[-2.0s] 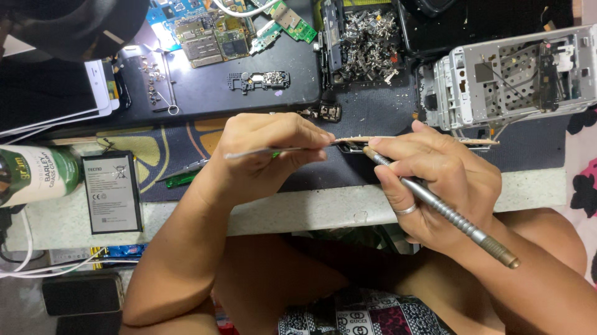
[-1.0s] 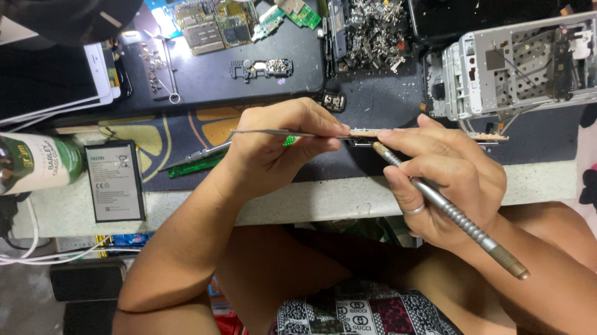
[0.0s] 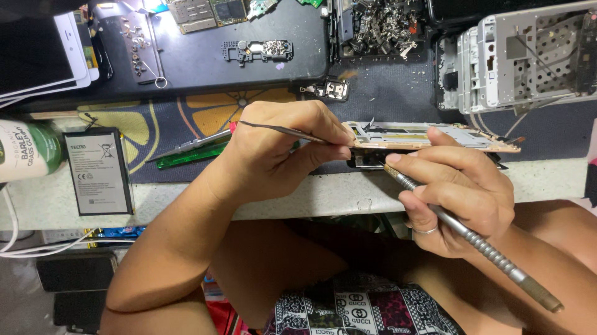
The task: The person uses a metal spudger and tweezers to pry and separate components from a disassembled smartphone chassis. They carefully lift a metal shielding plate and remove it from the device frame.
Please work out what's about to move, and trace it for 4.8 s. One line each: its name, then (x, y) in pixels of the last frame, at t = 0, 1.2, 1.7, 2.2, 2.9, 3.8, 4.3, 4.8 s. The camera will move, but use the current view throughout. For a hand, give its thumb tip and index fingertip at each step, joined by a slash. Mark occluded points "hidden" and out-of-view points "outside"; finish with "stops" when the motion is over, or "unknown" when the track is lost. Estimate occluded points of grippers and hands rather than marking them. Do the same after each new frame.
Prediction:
flat metal spudger: (298, 133) (309, 188) (306, 168) (305, 133) (298, 165) (251, 161) (333, 211) (333, 206)
ribbed metal precision knife: (461, 229) (471, 224) (479, 223) (480, 215) (480, 224) (447, 232) (426, 254) (405, 249)
gold-edged phone chassis frame: (429, 138) (429, 135) (435, 136) (432, 128) (428, 135) (424, 143) (417, 148) (410, 145)
phone display panel with orange ribbon cable: (373, 161) (376, 160) (379, 154) (382, 146) (376, 157) (372, 169) hidden hidden
left hand: (345, 150)/(335, 139) (328, 167)/(335, 152) (330, 153)/(333, 150) (329, 135)/(317, 133) (330, 152)/(336, 146) (313, 148)/(312, 144) (357, 176)/(347, 172) (352, 169)/(343, 162)
right hand: (398, 188)/(418, 198) (400, 188)/(423, 191) (404, 182)/(431, 180) (400, 178)/(432, 173) (404, 186)/(431, 190) (394, 193)/(418, 189) (381, 212)/(406, 209) (370, 219)/(393, 217)

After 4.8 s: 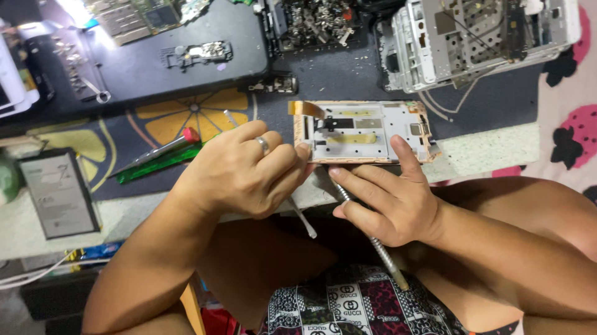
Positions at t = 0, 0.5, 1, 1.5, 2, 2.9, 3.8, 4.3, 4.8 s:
flat metal spudger: (291, 202) (290, 201) (280, 197) (173, 170) (279, 174) (302, 190) (302, 188) (297, 182) (303, 177)
ribbed metal precision knife: (371, 236) (496, 249) (384, 177) (374, 165) (380, 163) (381, 165) (379, 172) stops
gold-edged phone chassis frame: (362, 132) (363, 133) (359, 132) (344, 113) (347, 112) (355, 110) (349, 114) stops
phone display panel with orange ribbon cable: hidden hidden (335, 160) (330, 127) (326, 131) (338, 138) (329, 142) stops
left hand: (306, 163)/(296, 157) (306, 158)/(303, 148) (307, 147)/(302, 141) (244, 161)/(248, 117) (302, 154)/(294, 135) (323, 166)/(317, 138) (313, 157)/(309, 138) (304, 157)/(308, 147) (299, 159)/(312, 144)
right hand: (336, 210)/(357, 206) (425, 223)/(416, 209) (353, 152)/(370, 146) (379, 118)/(358, 124) (371, 129)/(347, 122) (364, 131)/(344, 123) (358, 144)/(338, 127) (354, 147)/(340, 131) (352, 151)/(338, 131)

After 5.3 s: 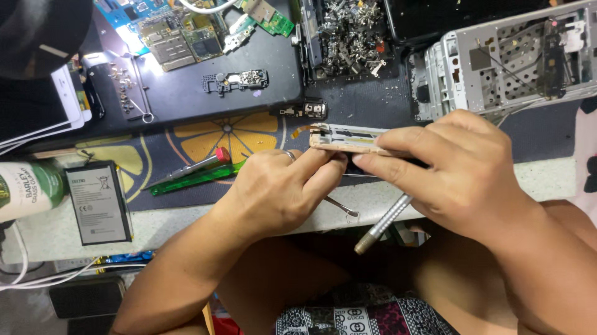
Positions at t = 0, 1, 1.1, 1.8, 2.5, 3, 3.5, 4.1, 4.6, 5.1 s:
flat metal spudger: (330, 201) (334, 200) (333, 201) (303, 235) (198, 217) (269, 196) (258, 137) (223, 153) (248, 115) (228, 122)
ribbed metal precision knife: (401, 203) (393, 197) (394, 195) (395, 193) (398, 195) (397, 194) (398, 185) (392, 177) (447, 172) (442, 194)
gold-edged phone chassis frame: (368, 140) (362, 137) (361, 137) (359, 138) (362, 138) (361, 135) (366, 128) (362, 117) (352, 94) (339, 128)
phone display panel with orange ribbon cable: (354, 167) (355, 169) (354, 169) (346, 167) (336, 163) (339, 160) (340, 150) (342, 136) (351, 145) (350, 154)
left hand: (325, 177)/(335, 163) (324, 185)/(324, 180) (325, 184)/(327, 177) (331, 205)/(331, 179) (259, 223)/(262, 169) (317, 178)/(297, 156) (293, 123)/(282, 126) (271, 136)/(260, 120) (315, 95)/(318, 74) (299, 146)/(304, 126)
right hand: (378, 164)/(363, 154) (363, 167)/(363, 150) (363, 166)/(360, 150) (360, 166)/(363, 152) (360, 168)/(375, 157) (360, 166)/(376, 155) (361, 160)/(368, 145) (384, 132)/(377, 136) (388, 131)/(396, 126) (388, 151)/(387, 142)

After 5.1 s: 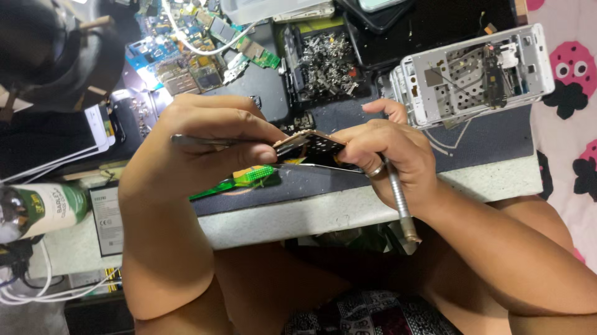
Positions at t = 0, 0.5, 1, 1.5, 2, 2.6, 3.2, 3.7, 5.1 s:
flat metal spudger: (224, 141) (182, 164) (200, 154) (231, 167) (192, 160) (224, 155) (156, 145) (144, 155) (213, 180)
ribbed metal precision knife: (396, 191) (395, 190) (433, 91) (409, 205) (373, 153) (427, 140) (431, 119) (421, 128) (383, 165)
gold-edged phone chassis frame: (308, 143) (289, 142) (275, 136) (297, 154) (304, 141) (346, 110) (351, 82) (348, 86) (325, 114)
phone display panel with orange ribbon cable: (322, 165) (310, 171) (288, 156) (305, 173) (308, 166) (345, 138) (351, 122) (347, 125) (341, 166)
left hand: (276, 156)/(279, 142) (246, 158)/(241, 147) (260, 149)/(254, 143) (284, 173)/(281, 165) (259, 151)/(257, 147) (262, 135)/(265, 124) (196, 136)/(176, 117) (215, 144)/(160, 127) (327, 210)/(315, 157)
right hand: (350, 160)/(350, 153) (341, 160)/(344, 149) (429, 108)/(407, 106) (344, 194)/(350, 154) (328, 158)/(330, 142) (369, 131)/(386, 116) (376, 118)/(391, 107) (362, 122)/(397, 123) (345, 142)/(359, 129)

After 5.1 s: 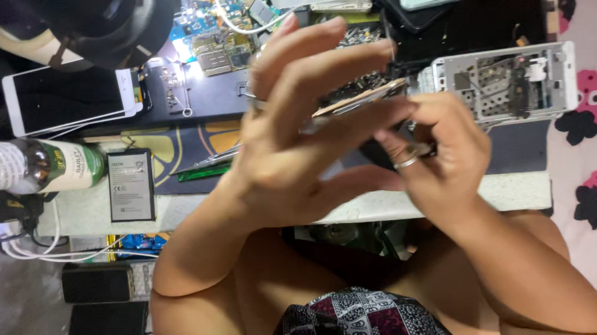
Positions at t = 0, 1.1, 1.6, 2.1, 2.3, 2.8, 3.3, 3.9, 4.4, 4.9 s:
ribbed metal precision knife: (418, 151) (275, 86) (223, 56) (201, 101) (223, 101) (224, 113) (218, 113) (240, 106) (260, 83) (282, 90)
gold-edged phone chassis frame: (366, 95) (386, 78) (392, 76) (398, 73) (399, 72) (396, 91) (392, 88) (391, 81) (392, 69) (401, 69)
phone display panel with orange ribbon cable: (375, 149) (374, 116) (380, 116) (383, 115) (384, 113) (383, 124) (378, 121) (378, 119) (381, 111) (389, 113)
left hand: (366, 183)/(364, 127) (284, 103)/(277, 89) (219, 65)/(205, 40) (259, 83)/(245, 62) (278, 89)/(246, 63) (302, 113)/(263, 90) (307, 111)/(265, 87) (319, 105)/(278, 88) (326, 97)/(296, 83) (338, 117)/(312, 101)
right hand: (382, 126)/(399, 113) (385, 122)/(422, 119) (384, 128)/(405, 112) (391, 127)/(412, 101) (392, 125)/(413, 101) (389, 139)/(408, 108) (386, 137)/(407, 109) (387, 134)/(403, 106) (389, 125)/(408, 100) (394, 125)/(416, 100)

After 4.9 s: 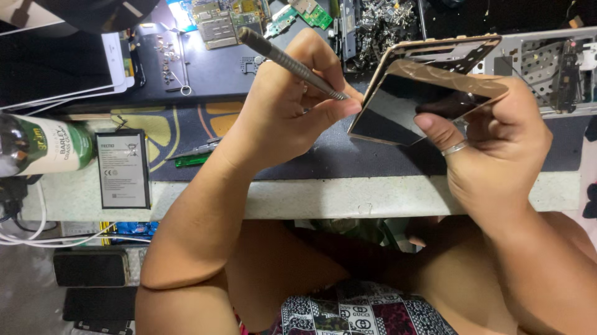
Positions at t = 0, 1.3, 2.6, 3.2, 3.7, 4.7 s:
ribbed metal precision knife: (298, 70) (253, 53) (242, 53) (231, 43) (228, 37) hidden
gold-edged phone chassis frame: (438, 54) (413, 65) (330, 70) (317, 65) (317, 64) (362, 162)
phone display panel with orange ribbon cable: (418, 104) (406, 119) (356, 164) (352, 154) (345, 154) hidden
left hand: (361, 106)/(332, 85) (317, 72)/(310, 62) (291, 35)/(285, 55) (269, 20)/(262, 56) (275, 22)/(263, 39) (341, 148)/(328, 124)
right hand: (423, 119)/(453, 91) (420, 133)/(447, 108) (390, 201)/(373, 189) (402, 198)/(375, 181) (369, 176)/(344, 150) (370, 148)/(370, 114)

